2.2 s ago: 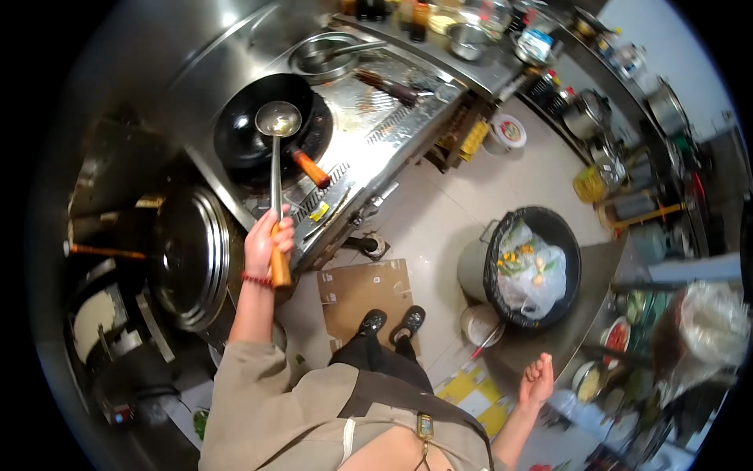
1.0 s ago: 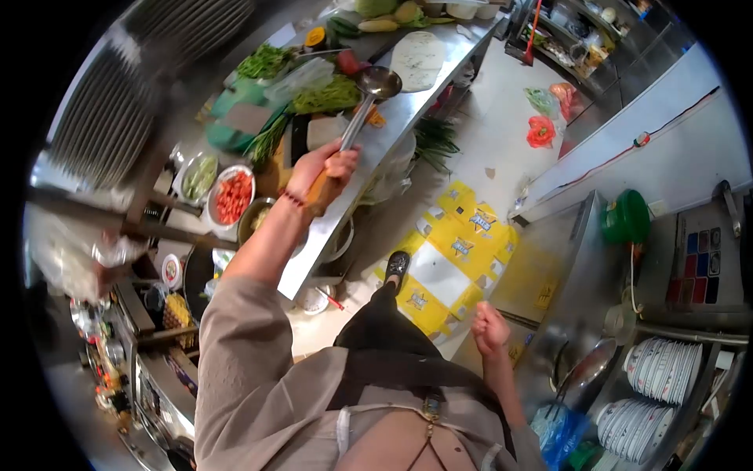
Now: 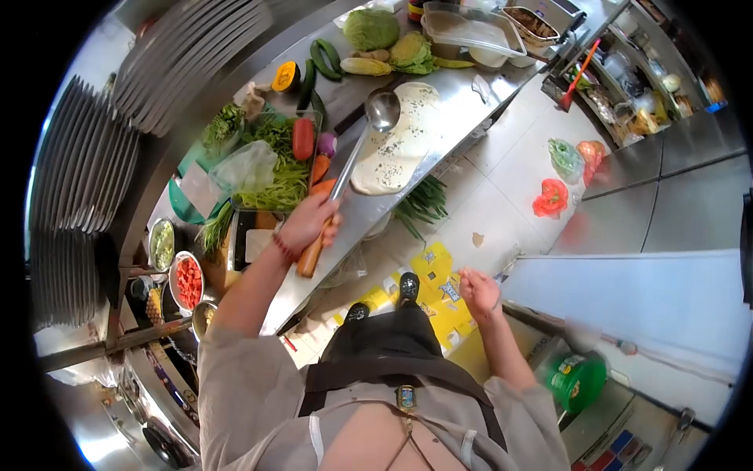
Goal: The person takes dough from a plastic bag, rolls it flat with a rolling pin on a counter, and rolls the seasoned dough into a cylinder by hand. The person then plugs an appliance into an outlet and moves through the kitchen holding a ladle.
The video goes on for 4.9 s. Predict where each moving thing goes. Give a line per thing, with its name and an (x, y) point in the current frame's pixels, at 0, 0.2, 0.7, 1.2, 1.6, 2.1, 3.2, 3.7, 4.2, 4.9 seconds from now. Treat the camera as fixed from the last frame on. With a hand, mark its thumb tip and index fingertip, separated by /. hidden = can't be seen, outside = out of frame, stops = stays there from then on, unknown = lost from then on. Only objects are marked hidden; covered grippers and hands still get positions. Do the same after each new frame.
steel ladle with wooden handle: (352, 165) (344, 175) (309, 211) (268, 312) (241, 451) outside hidden hidden hidden hidden
left hand: (338, 203)/(339, 208) (319, 243)/(328, 239) (291, 310)/(312, 299) (271, 414)/(288, 396) outside outside (199, 419)/(199, 416) (257, 409)/(259, 400) (407, 309)/(415, 301) (603, 117)/(604, 115)
right hand: (465, 270)/(459, 274) (457, 211)/(450, 217) (398, 103)/(406, 103) (421, 68)/(424, 67) (395, 151)/(398, 135) (337, 318)/(345, 312) (356, 461)/(357, 460) (414, 409)/(416, 402) (545, 338)/(543, 330) (635, 149)/(631, 148)

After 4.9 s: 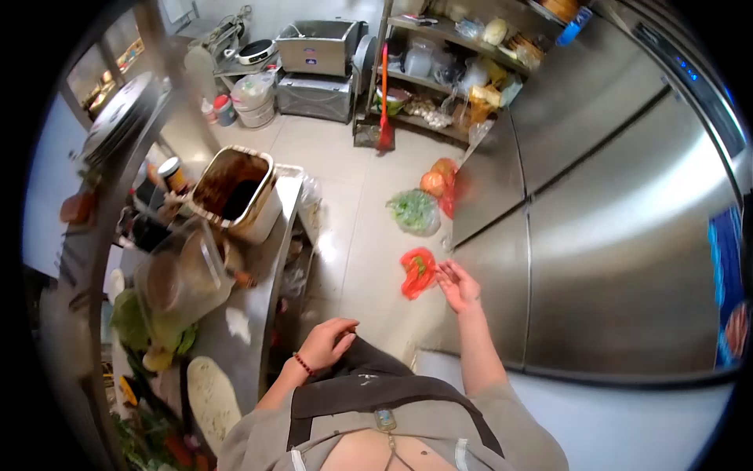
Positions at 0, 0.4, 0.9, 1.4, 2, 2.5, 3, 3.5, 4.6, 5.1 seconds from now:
left hand: (353, 333)/(357, 321) (359, 148)/(360, 142) (353, 97)/(351, 98) (357, 85)/(356, 86) (359, 66)/(357, 66) (385, 65)/(382, 65) (393, 78)/(388, 79) (377, 134)/(369, 140) (452, 269)/(453, 274) (427, 398)/(426, 401)
right hand: (454, 264)/(448, 261) (470, 147)/(468, 149) (450, 46)/(454, 43) (478, 33)/(478, 34) (475, 30)/(477, 34) (480, 38)/(478, 39) (480, 35)/(481, 35) (414, 21)/(412, 22) (206, 443)/(200, 433) (175, 380)/(178, 373)

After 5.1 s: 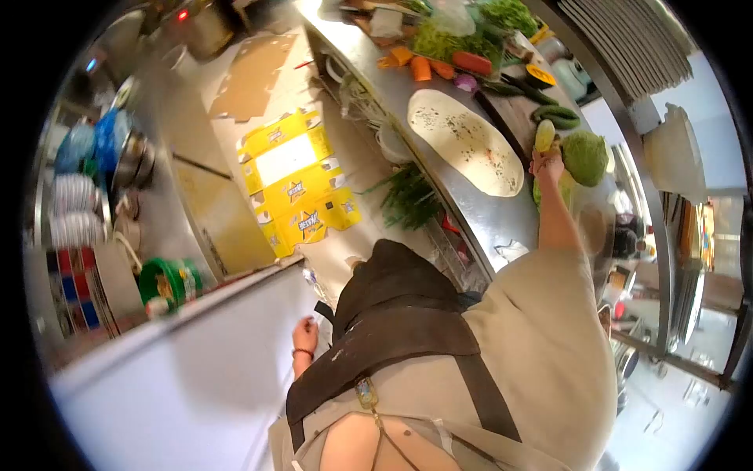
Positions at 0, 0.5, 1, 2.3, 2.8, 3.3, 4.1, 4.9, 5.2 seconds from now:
left hand: (314, 324)/(311, 318) (284, 207)/(285, 203) (272, 100)/(276, 99) (299, 111)/(301, 113) (301, 100)/(303, 102) (277, 103)/(280, 104) (301, 95)/(305, 96) (329, 102)/(331, 104) (351, 94)/(356, 96)
right hand: (532, 150)/(533, 158) (499, 136)/(501, 141) (476, 124)/(501, 133) (445, 128)/(476, 137) (436, 121)/(464, 125) (410, 113)/(437, 106) (476, 120)/(503, 129) (512, 172)/(519, 177) (491, 151)/(513, 160)

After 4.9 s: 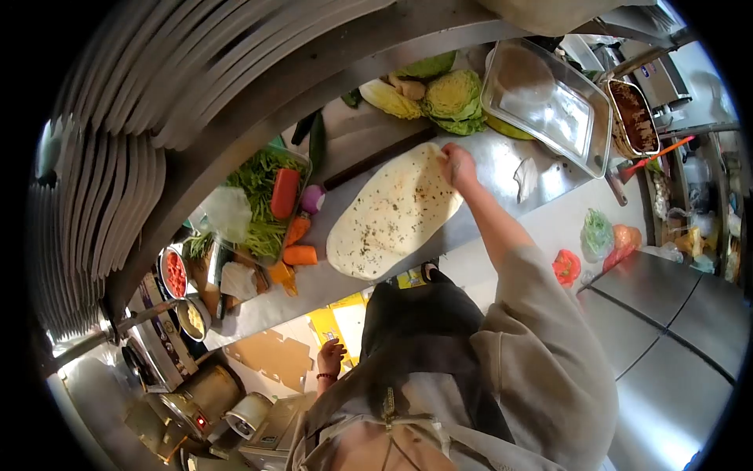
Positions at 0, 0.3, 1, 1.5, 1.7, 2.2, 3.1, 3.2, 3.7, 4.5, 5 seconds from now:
seasoned white dough: (394, 212) (390, 215) (391, 220) (388, 225) (391, 224) (385, 229) (376, 236) (372, 236) (374, 238) (370, 240) (367, 244)
left hand: (337, 346)/(338, 341) (338, 338)/(337, 330) (417, 164)/(424, 158) (412, 177)/(421, 172) (407, 178)/(415, 171) (405, 187)/(409, 185) (383, 200)/(400, 187) (381, 195)/(398, 188) (376, 205)/(391, 197) (359, 213)/(371, 197) (353, 229)/(365, 218)
right hand: (437, 165)/(441, 153) (413, 196)/(426, 168) (440, 184)/(446, 170) (420, 205)/(429, 188) (443, 200)/(449, 189) (418, 210)/(425, 204) (416, 218)/(427, 194) (402, 223)/(408, 196) (412, 224)/(418, 216) (403, 246)/(409, 233) (387, 252)/(402, 228)

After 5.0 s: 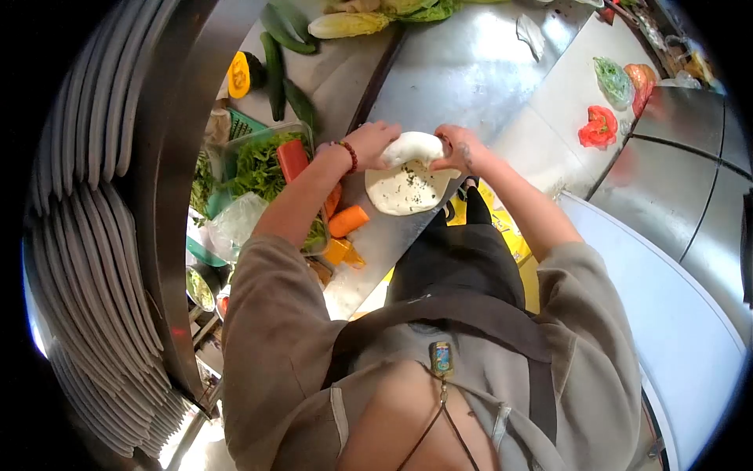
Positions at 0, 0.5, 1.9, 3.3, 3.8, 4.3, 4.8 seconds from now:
seasoned white dough: (408, 172) (409, 173) (395, 189) (406, 149) (390, 147) (383, 143) (439, 188)
left hand: (385, 162)/(392, 145) (379, 173)/(381, 153) (367, 202)/(375, 173) (412, 159)/(400, 144) (377, 154)/(396, 140) (375, 167)/(338, 108) (437, 200)/(442, 153)
right hand: (435, 167)/(437, 135) (443, 167)/(442, 138) (427, 206)/(418, 189) (413, 116)/(414, 111) (406, 184)/(425, 135) (451, 194)/(415, 183) (433, 185)/(417, 143)

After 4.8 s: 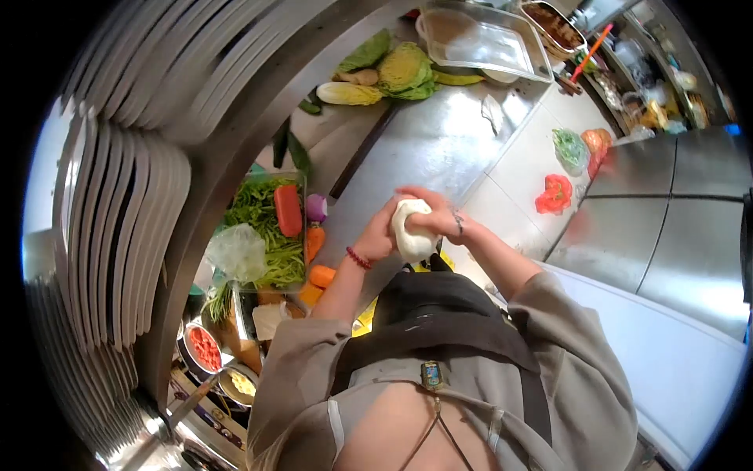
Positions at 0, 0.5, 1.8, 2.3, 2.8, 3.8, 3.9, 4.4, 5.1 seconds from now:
seasoned white dough: (413, 230) (398, 197) (395, 190) (395, 190) hidden hidden hidden hidden hidden
left hand: (411, 239)/(417, 200) (401, 215)/(404, 189) (549, 145)/(540, 135) (575, 52)/(569, 48) (548, 37)/(542, 38) outside outside outside outside
right hand: (410, 222)/(398, 193) (423, 200)/(422, 173) (634, 132)/(635, 133) (611, 83)/(613, 85) outside outside outside outside unknown

